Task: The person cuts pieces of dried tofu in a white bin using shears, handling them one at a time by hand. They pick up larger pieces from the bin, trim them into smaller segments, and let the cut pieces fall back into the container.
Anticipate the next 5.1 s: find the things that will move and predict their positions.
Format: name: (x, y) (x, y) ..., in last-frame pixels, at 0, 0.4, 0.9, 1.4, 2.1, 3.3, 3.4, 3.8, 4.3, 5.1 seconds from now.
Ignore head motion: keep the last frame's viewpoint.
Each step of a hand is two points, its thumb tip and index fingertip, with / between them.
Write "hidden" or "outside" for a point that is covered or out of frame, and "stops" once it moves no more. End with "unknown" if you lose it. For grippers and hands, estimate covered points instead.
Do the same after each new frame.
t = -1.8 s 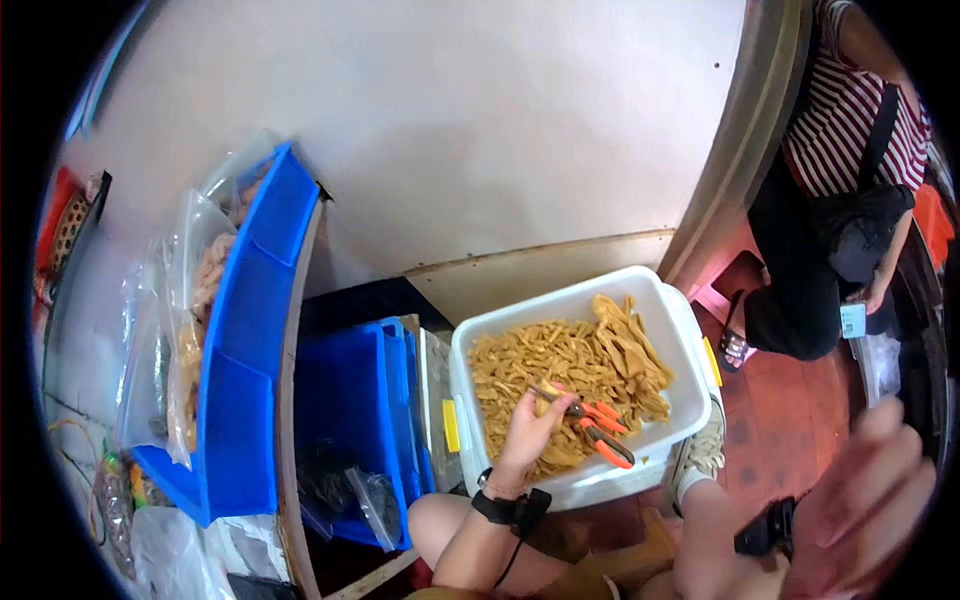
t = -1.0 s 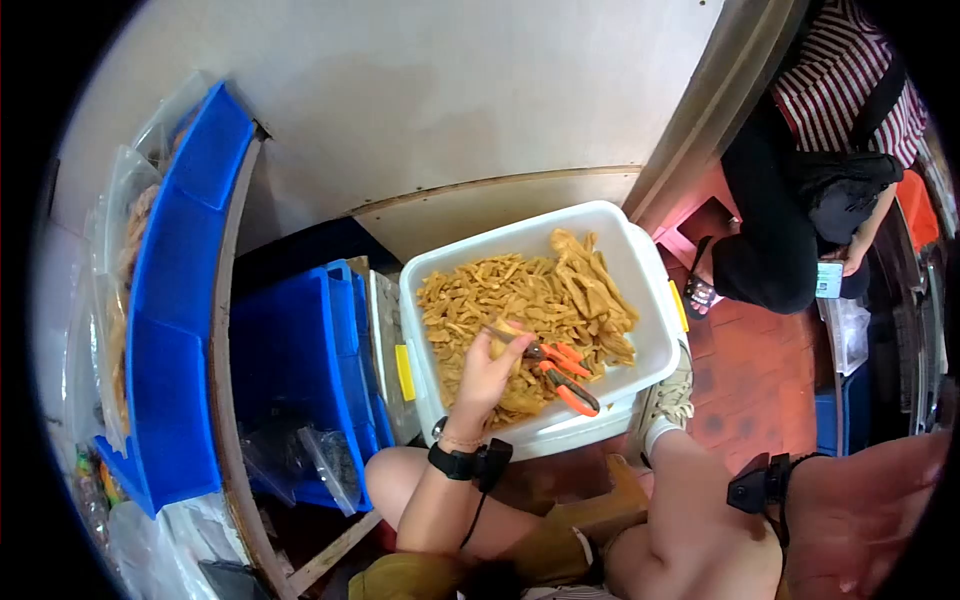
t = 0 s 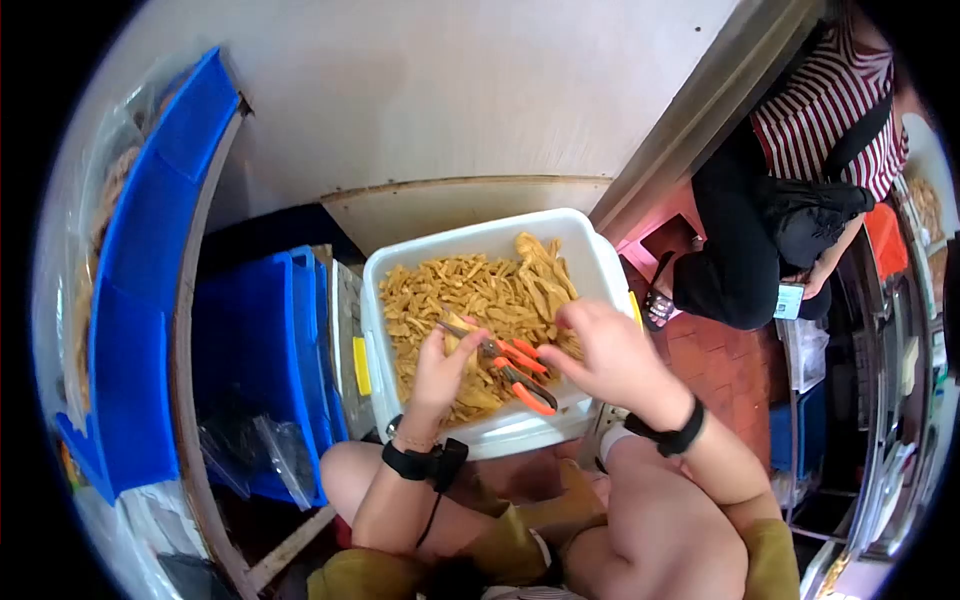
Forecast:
orange-handled shears: (498, 355) (504, 360) (512, 358) (536, 355) (539, 366) (538, 368) (537, 367) (536, 368) (533, 372) (543, 359)
long piece of dried tofu: (459, 348) (471, 366) (479, 369) (487, 349) (484, 352) (479, 359) (485, 356) (470, 352) (472, 359) (475, 344)
left hand: (477, 329)/(473, 320) (481, 331)/(478, 322) (481, 328)/(483, 313) (481, 331)/(485, 323) (479, 330)/(494, 321) (481, 334)/(491, 322) (490, 337)/(498, 325) (474, 331)/(483, 322) (483, 343)/(489, 338) (480, 336)/(489, 335)
right hand: (551, 350)/(574, 327) (530, 392)/(529, 376) (531, 383)/(548, 347) (552, 380)/(557, 369) (540, 406)/(575, 386) (535, 406)/(574, 384) (532, 406)/(569, 385) (537, 407)/(578, 391) (532, 407)/(575, 398) (543, 395)/(573, 389)

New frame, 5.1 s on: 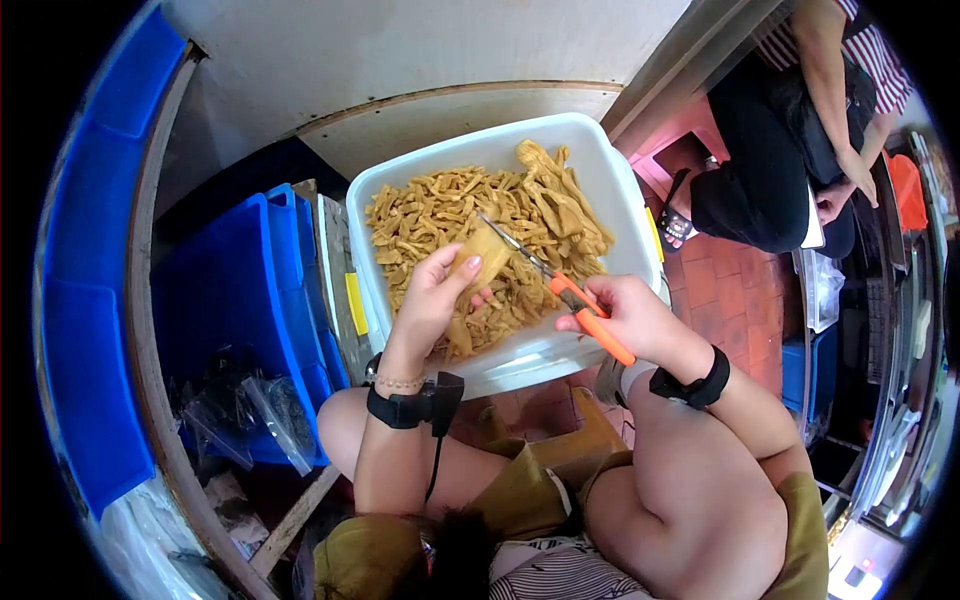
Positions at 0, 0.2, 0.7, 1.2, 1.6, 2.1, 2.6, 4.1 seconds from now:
long piece of dried tofu: (477, 265) (456, 257) (477, 269) (471, 266) (487, 281) (466, 267) (467, 269) (475, 286)
left hand: (482, 256)/(492, 254) (456, 238)/(472, 235) (477, 243)/(493, 241) (468, 241)/(484, 241) (493, 271)/(504, 268) (466, 253)/(476, 250) (471, 255)/(482, 258) (478, 262)/(490, 265)
right hand: (560, 324)/(594, 316) (564, 318)/(603, 313) (561, 332)/(599, 320) (554, 330)/(596, 316) (550, 341)/(588, 318) (551, 333)/(597, 326) (551, 325)/(592, 324) (549, 341)/(594, 326)

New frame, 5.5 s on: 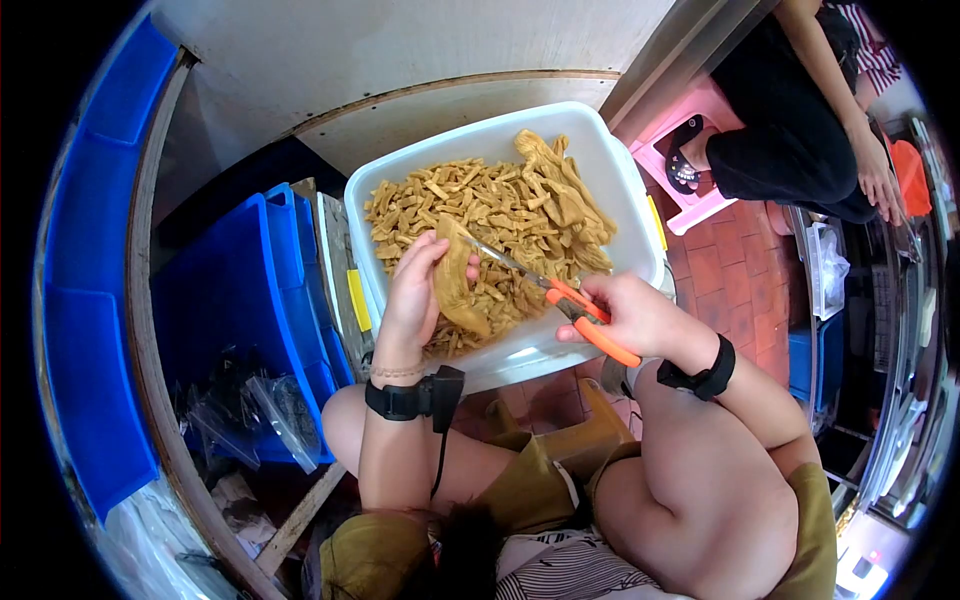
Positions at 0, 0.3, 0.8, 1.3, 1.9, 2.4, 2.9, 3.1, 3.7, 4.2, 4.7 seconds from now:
long piece of dried tofu: (454, 279) (474, 277) (490, 288) (475, 284) (490, 275) (505, 290) (488, 283) (462, 273) (482, 277) (459, 281) (485, 288)
left hand: (442, 236)/(461, 231) (471, 240)/(488, 233) (492, 248)/(503, 241) (485, 254)/(495, 245) (502, 265)/(510, 262) (513, 262)/(527, 261) (493, 256)/(507, 258) (461, 235)/(472, 225) (490, 245)/(459, 229) (472, 244)/(434, 236) (501, 263)/(462, 245)

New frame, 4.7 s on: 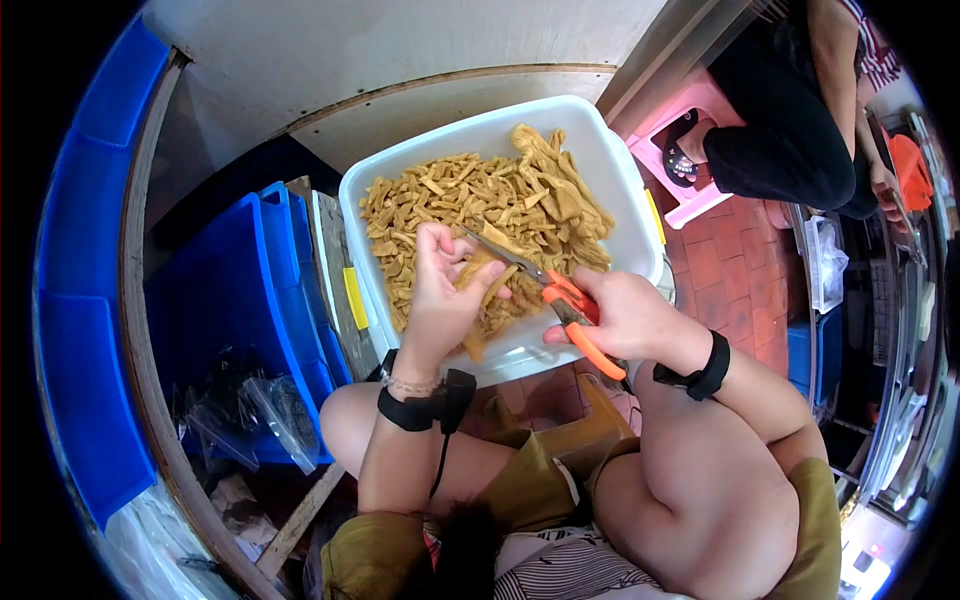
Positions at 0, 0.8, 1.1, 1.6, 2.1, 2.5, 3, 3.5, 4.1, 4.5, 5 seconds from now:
long piece of dried tofu: (482, 285) (459, 275) (461, 274) (480, 282) (465, 287) (481, 291) (459, 274) (462, 275) (481, 284) (456, 280) (484, 284)
left hand: (498, 260)/(458, 242) (452, 232)/(450, 215) (466, 237)/(434, 221) (491, 255)/(450, 244) (483, 257)/(437, 243) (501, 269)/(456, 251) (470, 244)/(438, 225) (459, 235)/(443, 212) (488, 255)/(456, 230) (462, 243)/(428, 228) (501, 264)/(467, 244)
right hand: (548, 339)/(594, 306) (551, 324)/(593, 296) (551, 326)/(590, 298) (553, 333)/(590, 304) (554, 332)/(595, 307) (550, 340)/(592, 310) (553, 318)/(595, 309) (550, 333)/(590, 306) (539, 332)/(577, 293) (544, 330)/(583, 307) (548, 331)/(587, 307)

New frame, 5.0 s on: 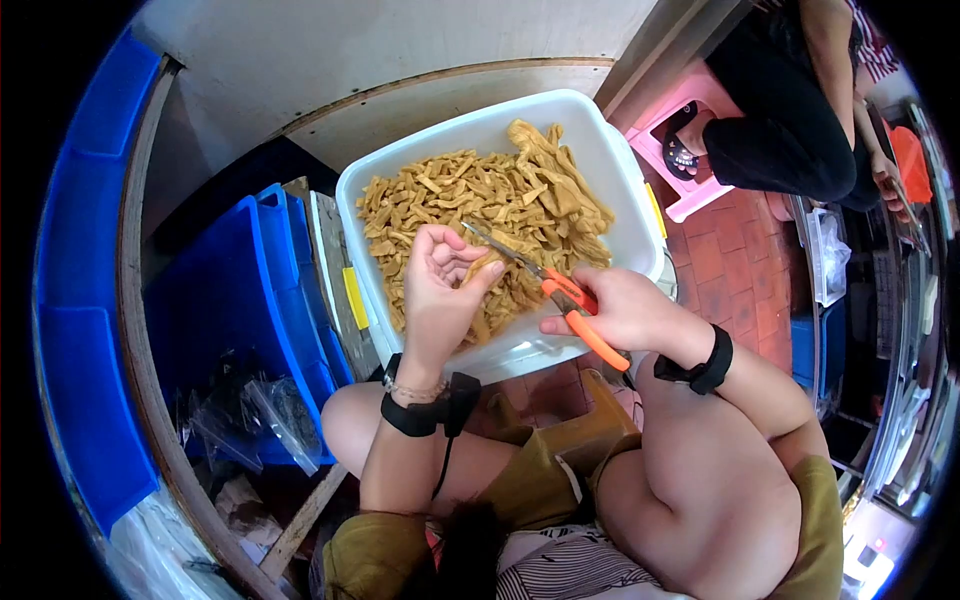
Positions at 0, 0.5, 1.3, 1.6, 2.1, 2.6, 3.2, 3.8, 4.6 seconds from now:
orange-handled shears: (549, 280) (549, 259) (518, 248) (516, 247) (516, 247) (509, 241) (559, 207) (546, 263) (550, 261)
long piece of dried tofu: (482, 282) (478, 271) (490, 278) (492, 279) (492, 280) (488, 280) (468, 258) (436, 280) (455, 266)
left hand: (498, 261)/(463, 242) (487, 258)/(462, 219) (502, 277)/(496, 233) (500, 276)/(497, 235) (501, 276)/(498, 235) (493, 280)/(493, 240) (472, 244)/(451, 207) (435, 239)/(400, 230) (443, 228)/(464, 217)
right hand: (547, 328)/(587, 304) (550, 304)/(599, 297) unknown

